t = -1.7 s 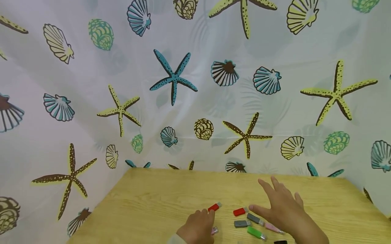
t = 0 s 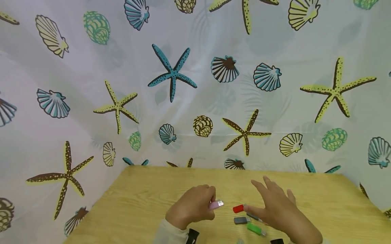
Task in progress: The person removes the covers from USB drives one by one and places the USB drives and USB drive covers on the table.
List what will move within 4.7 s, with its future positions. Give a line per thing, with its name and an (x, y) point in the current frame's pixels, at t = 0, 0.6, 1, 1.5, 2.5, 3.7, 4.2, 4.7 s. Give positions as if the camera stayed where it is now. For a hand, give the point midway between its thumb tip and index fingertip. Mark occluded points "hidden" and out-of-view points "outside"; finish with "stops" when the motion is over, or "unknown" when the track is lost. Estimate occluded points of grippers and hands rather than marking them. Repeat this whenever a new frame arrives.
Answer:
pink USB drive: (214, 205) (219, 212) (221, 221) (221, 221) (225, 228) (219, 217) (214, 209) (196, 204)
clear USB cover: (221, 203) (227, 211) (230, 219) (231, 221) (237, 230) (243, 220) (251, 205) (297, 194)
left hand: (211, 205) (216, 211) (218, 216) (224, 216) (231, 224) (223, 215) (216, 209) (198, 204)
right hand: (245, 191) (233, 204) (228, 216) (228, 218) (233, 230) (239, 218) (248, 202) (290, 191)

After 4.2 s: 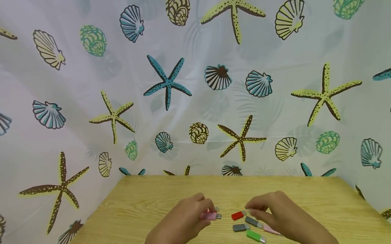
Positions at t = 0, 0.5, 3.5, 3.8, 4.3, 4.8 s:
pink USB drive: (210, 216) (193, 212) hidden (165, 218) stops
clear USB cover: (248, 211) (294, 198) (326, 228) stops
left hand: (213, 216) (195, 212) (200, 215) (218, 228) (233, 242) (235, 243)
right hand: (245, 208) (286, 195) (310, 201) (297, 194) (261, 202) (247, 213)

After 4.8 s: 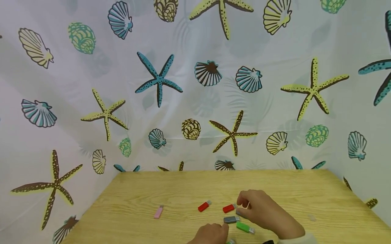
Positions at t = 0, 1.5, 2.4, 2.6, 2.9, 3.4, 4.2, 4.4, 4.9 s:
green USB drive: (230, 243) (219, 224) (214, 236) (213, 236) (214, 236) (213, 238) stops
clear USB cover: (232, 241) (229, 221) (227, 235) (226, 236) hidden hidden hidden hidden hidden
left hand: (225, 235) (217, 221) (218, 233) (218, 232) (219, 234) (220, 238) stops
right hand: (235, 205) (225, 218) (220, 235) (219, 235) (220, 235) (221, 240) (221, 242) stops

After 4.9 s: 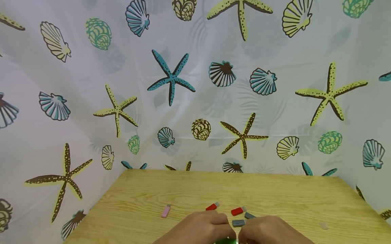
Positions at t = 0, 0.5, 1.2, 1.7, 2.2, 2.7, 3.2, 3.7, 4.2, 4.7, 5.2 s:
green USB drive: (227, 241) (227, 237) (227, 234) (223, 226) (211, 213) (191, 200) (184, 201) (177, 205) (175, 208) stops
clear USB cover: hidden (239, 236) (239, 233) (247, 224) (252, 211) (273, 199) (296, 197) (311, 209) hidden hidden hidden
left hand: (234, 242) (232, 235) (231, 232) (226, 223) (214, 212) (193, 201) (186, 201) (178, 205) (175, 207) stops
right hand: outside (235, 231) (235, 227) (243, 221) (248, 207) (267, 196) (288, 195) (303, 205) (303, 213) (303, 218) (303, 217)

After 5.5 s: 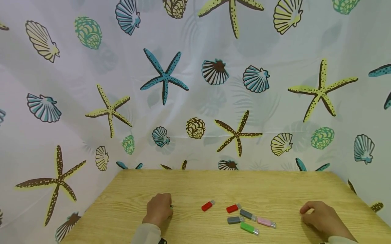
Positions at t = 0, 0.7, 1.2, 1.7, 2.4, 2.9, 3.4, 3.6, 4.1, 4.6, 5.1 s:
red USB drive: (208, 205) (208, 205) (208, 205) (210, 205) (208, 207) (210, 205) (217, 214) (219, 220) (221, 226) (220, 227) (220, 231)
clear USB cover: (213, 202) (213, 202) (213, 202) (214, 202) (212, 205) (216, 202) (226, 211) (228, 219) (232, 225) (230, 226) (230, 231)
left hand: (173, 204) (188, 201) (209, 201) (210, 204) (207, 204) (210, 204) (217, 212) (217, 217) (220, 222) (222, 223) (223, 228)
right hand: (296, 212) (293, 207) (290, 201) (287, 200) (277, 200) (260, 199) (232, 213) (227, 218) (225, 225) (223, 224) (223, 229)

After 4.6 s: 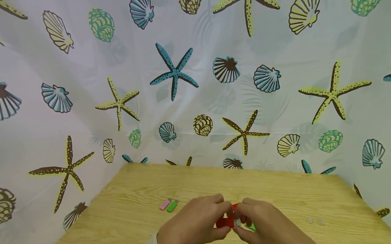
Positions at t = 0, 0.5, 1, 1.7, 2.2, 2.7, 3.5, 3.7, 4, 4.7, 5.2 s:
red USB drive: (227, 223) (227, 227) (228, 228) (228, 226) (228, 225) (226, 225) (221, 216) (215, 210) (202, 200) (187, 203) (185, 209)
clear USB cover: (238, 222) (238, 228) (239, 229) (239, 226) (240, 225) (237, 224) (247, 213) (253, 207) (266, 199) (297, 191) (315, 205)
left hand: (230, 219) (231, 224) (232, 225) (231, 223) (231, 222) (230, 222) (223, 214) (218, 210) (206, 199) (189, 204) (186, 208)
right hand: (231, 220) (231, 225) (232, 224) (233, 222) (233, 221) (238, 220) (243, 211) (248, 205) (261, 197) (291, 189) (307, 201)

